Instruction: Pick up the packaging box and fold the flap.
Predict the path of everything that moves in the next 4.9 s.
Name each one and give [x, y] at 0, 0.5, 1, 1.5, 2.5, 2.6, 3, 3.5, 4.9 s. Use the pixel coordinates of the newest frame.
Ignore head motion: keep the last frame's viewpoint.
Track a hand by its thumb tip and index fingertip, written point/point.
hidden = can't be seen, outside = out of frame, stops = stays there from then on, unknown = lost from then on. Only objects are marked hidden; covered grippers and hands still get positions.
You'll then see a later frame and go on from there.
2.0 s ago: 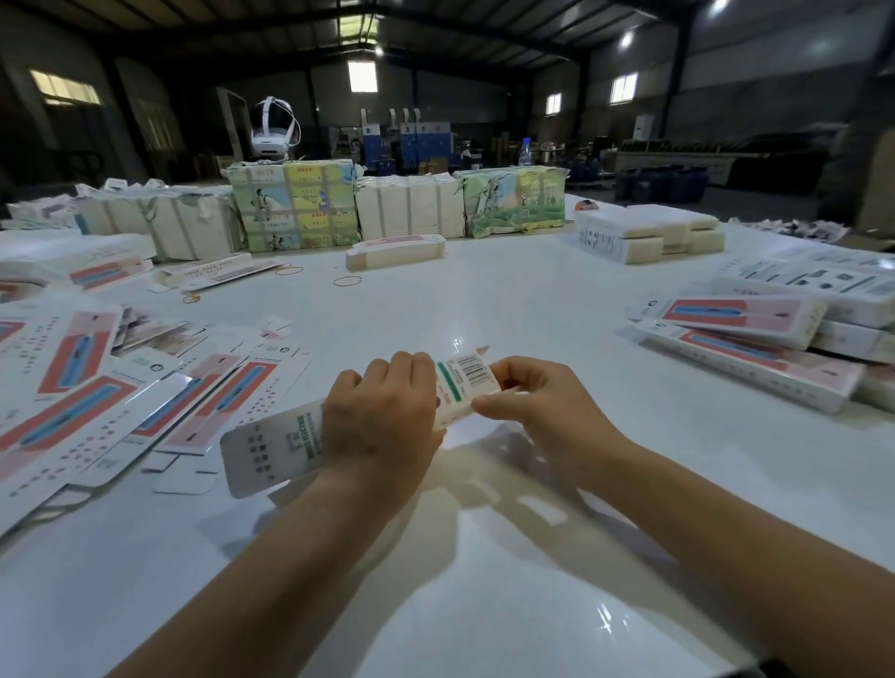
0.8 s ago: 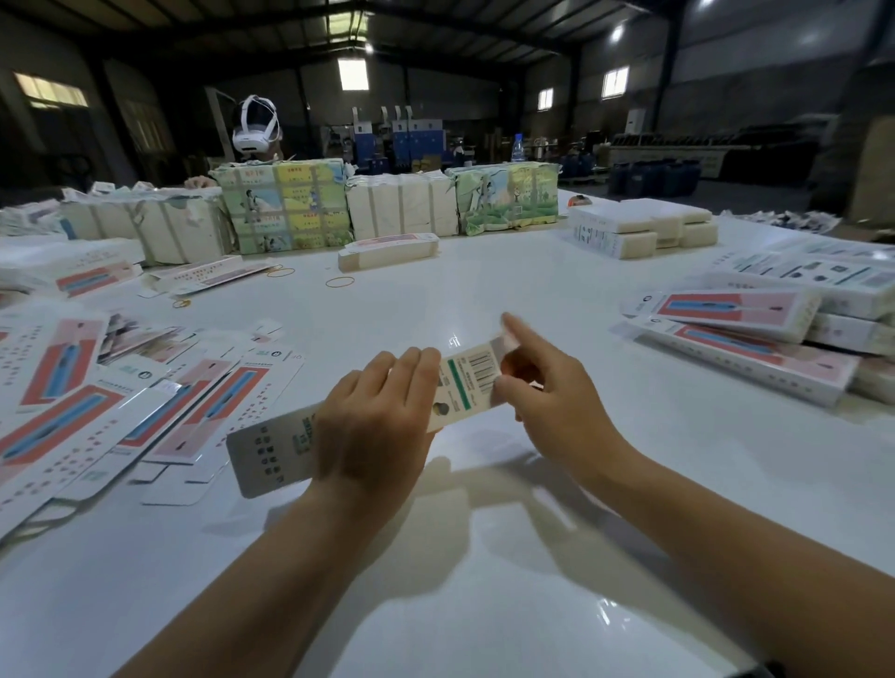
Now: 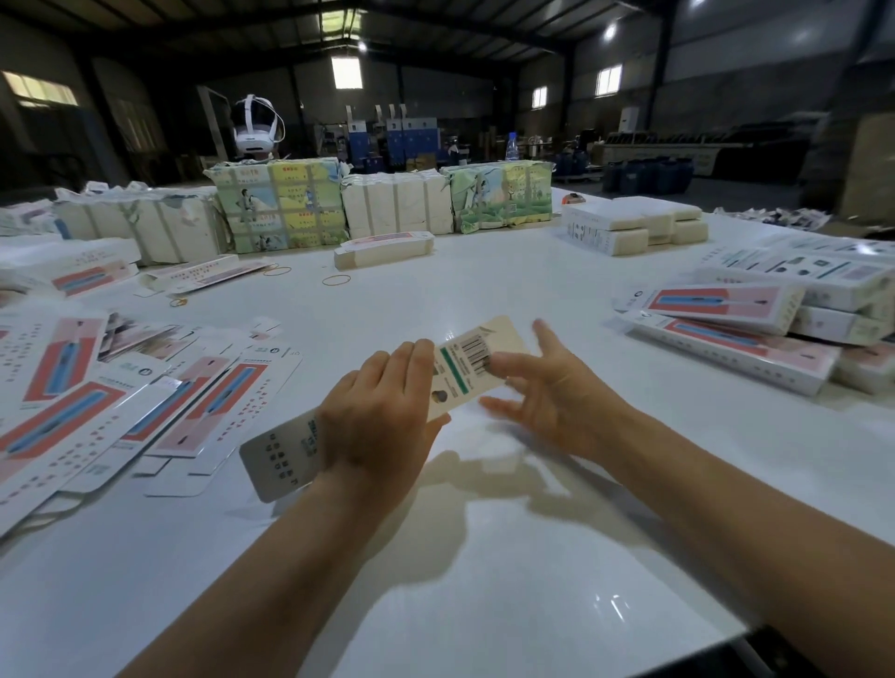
white and pink packaging box: [385, 408] [380, 418] [380, 412] [380, 414] [373, 408] [418, 335] [856, 221] [815, 237] [815, 237]
white and pink packaging box: [53, 424] [53, 424] [53, 424] [53, 424] hidden hidden hidden hidden [313, 350]
right hand: [470, 372]/[501, 315] [481, 338]/[453, 365] [487, 351]/[471, 337] [498, 360]/[457, 335] [453, 431]/[432, 352] [497, 362]/[484, 302] outside [611, 244]/[590, 232] [494, 324]/[477, 350]

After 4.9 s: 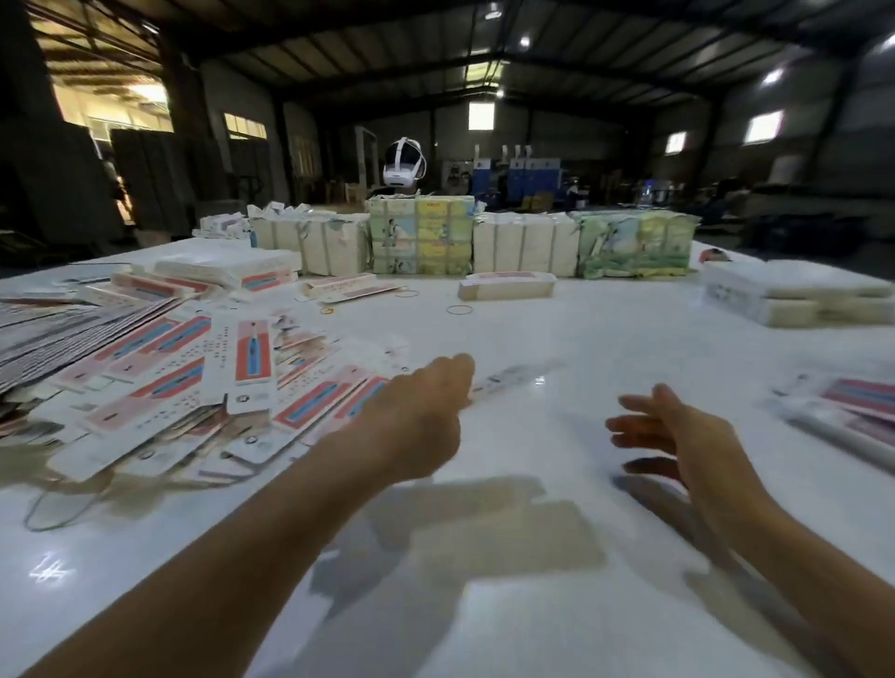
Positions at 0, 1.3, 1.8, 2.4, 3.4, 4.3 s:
white and pink packaging box: [482, 387] [512, 458] [523, 460] stops
left hand: [433, 402]/[451, 395] [563, 499]/[536, 405] [561, 498]/[539, 410] [556, 497]/[532, 412] [571, 496]/[540, 415] [565, 483]/[544, 407]
right hand: [642, 387]/[615, 409] [617, 454]/[606, 426] [624, 447]/[634, 453] [636, 424]/[630, 424] [621, 428]/[641, 374] [639, 417]/[621, 406]

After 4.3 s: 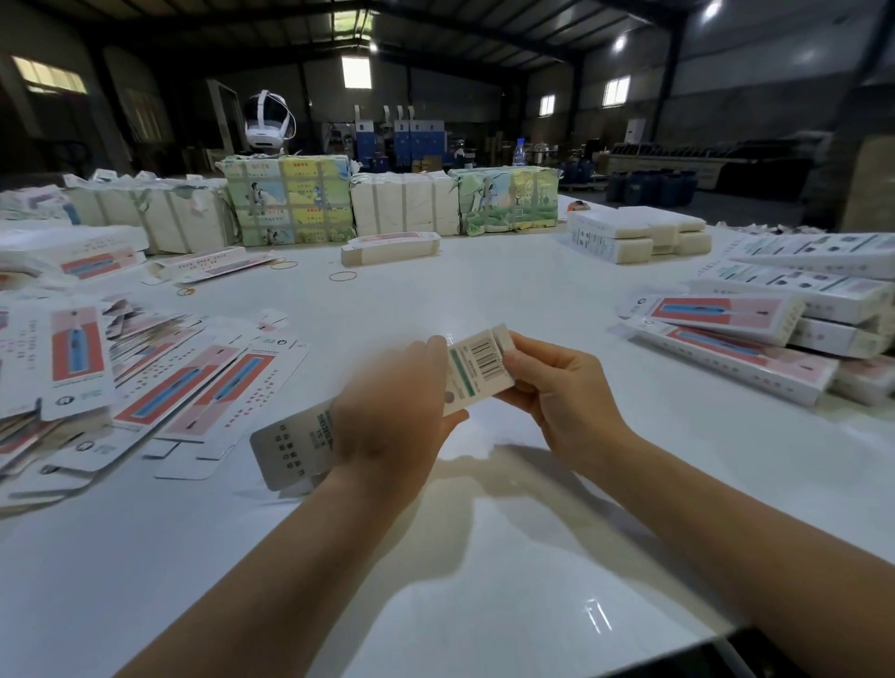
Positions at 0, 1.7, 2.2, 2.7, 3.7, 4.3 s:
white and pink packaging box: [385, 410] hidden hidden outside hidden hidden
white and pink packaging box: [77, 351] hidden hidden hidden [62, 354] [195, 235]

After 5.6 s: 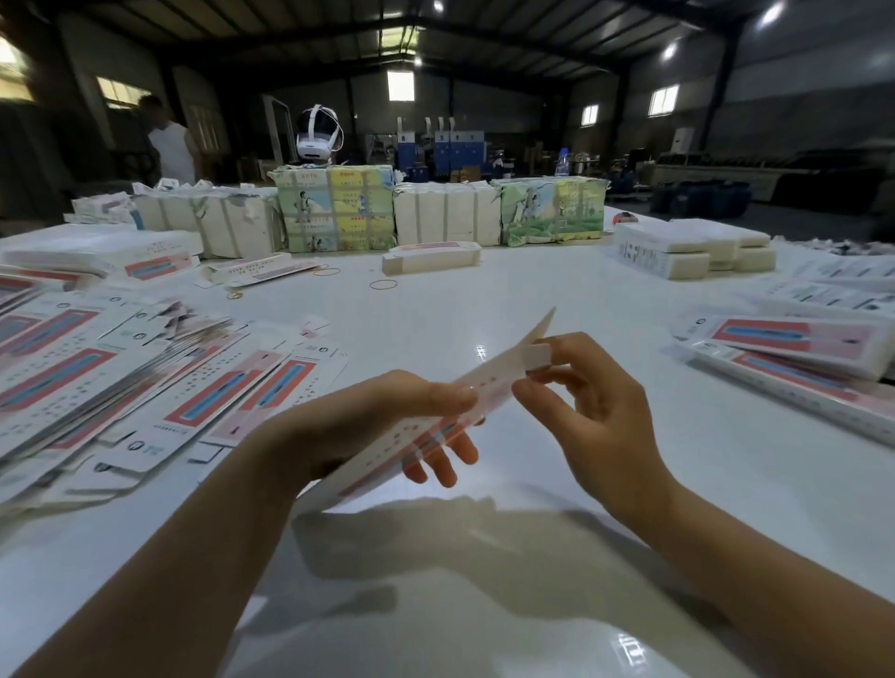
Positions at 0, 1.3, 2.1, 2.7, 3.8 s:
white and pink packaging box: [427, 426] [391, 427] [395, 444] [399, 446] [411, 437]
left hand: [473, 407]/[485, 421] [481, 423]/[433, 376] [506, 452]/[456, 399] [507, 427]/[462, 384] [506, 441]/[456, 386]
right hand: [509, 377]/[514, 355] [562, 355]/[546, 359] [510, 414]/[511, 351] [514, 406]/[493, 378] [526, 388]/[509, 367]

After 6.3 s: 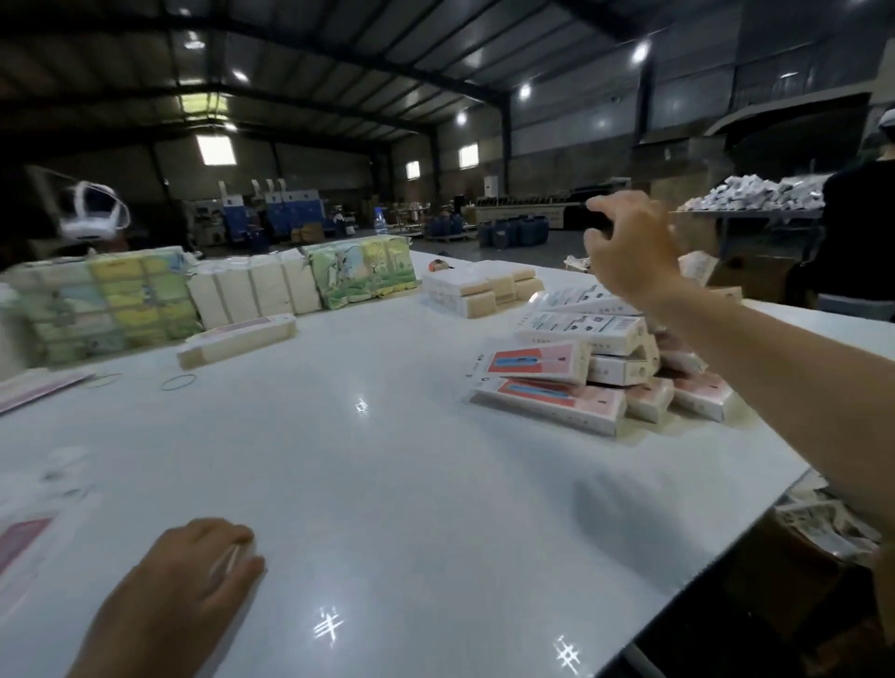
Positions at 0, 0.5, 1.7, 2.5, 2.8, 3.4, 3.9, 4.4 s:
white and pink packaging box: hidden hidden [274, 508] [224, 555] [233, 544] [213, 532] [217, 560] [225, 575]
left hand: [257, 562]/[249, 550] [202, 537]/[205, 513] [241, 575]/[255, 503] [300, 540]/[227, 477] [304, 543]/[243, 481] [271, 537]/[230, 499] [295, 550]/[248, 520] [313, 546]/[261, 524]
right hand: [592, 226]/[590, 198] [342, 502]/[328, 501] [348, 435]/[337, 461] [320, 480]/[309, 477] [322, 486]/[315, 487] [337, 470]/[323, 455] [317, 492]/[320, 431] [333, 499]/[311, 496]

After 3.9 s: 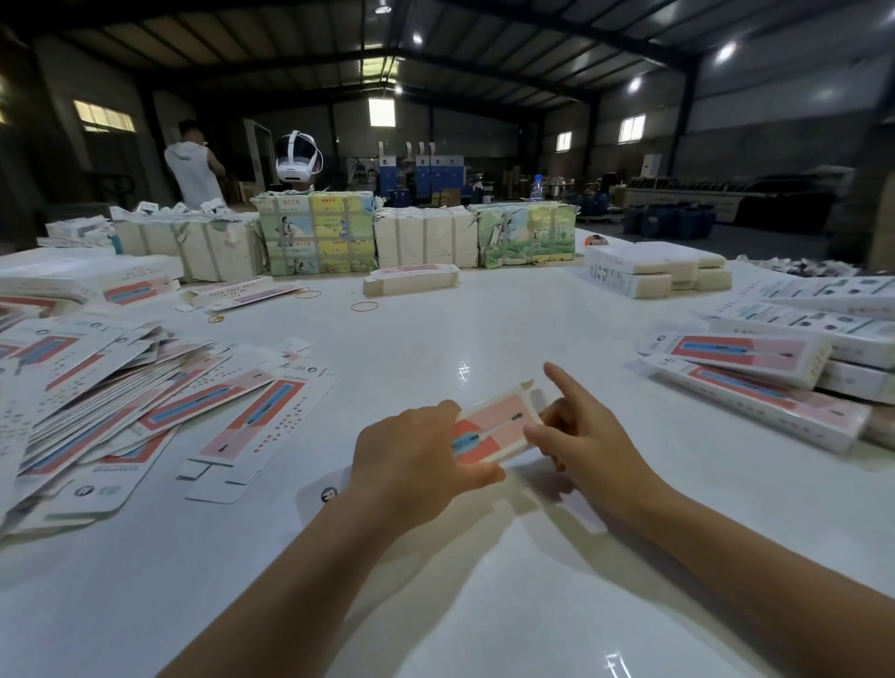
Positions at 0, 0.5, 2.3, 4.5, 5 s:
left hand: [505, 462]/[461, 426] [517, 464]/[472, 432] [513, 473]/[462, 421] [464, 450]/[466, 456] [226, 409]/[217, 397]
right hand: [523, 419]/[532, 366] [532, 430]/[516, 421] [542, 415]/[503, 417] [528, 402]/[519, 405] [528, 441]/[509, 426]

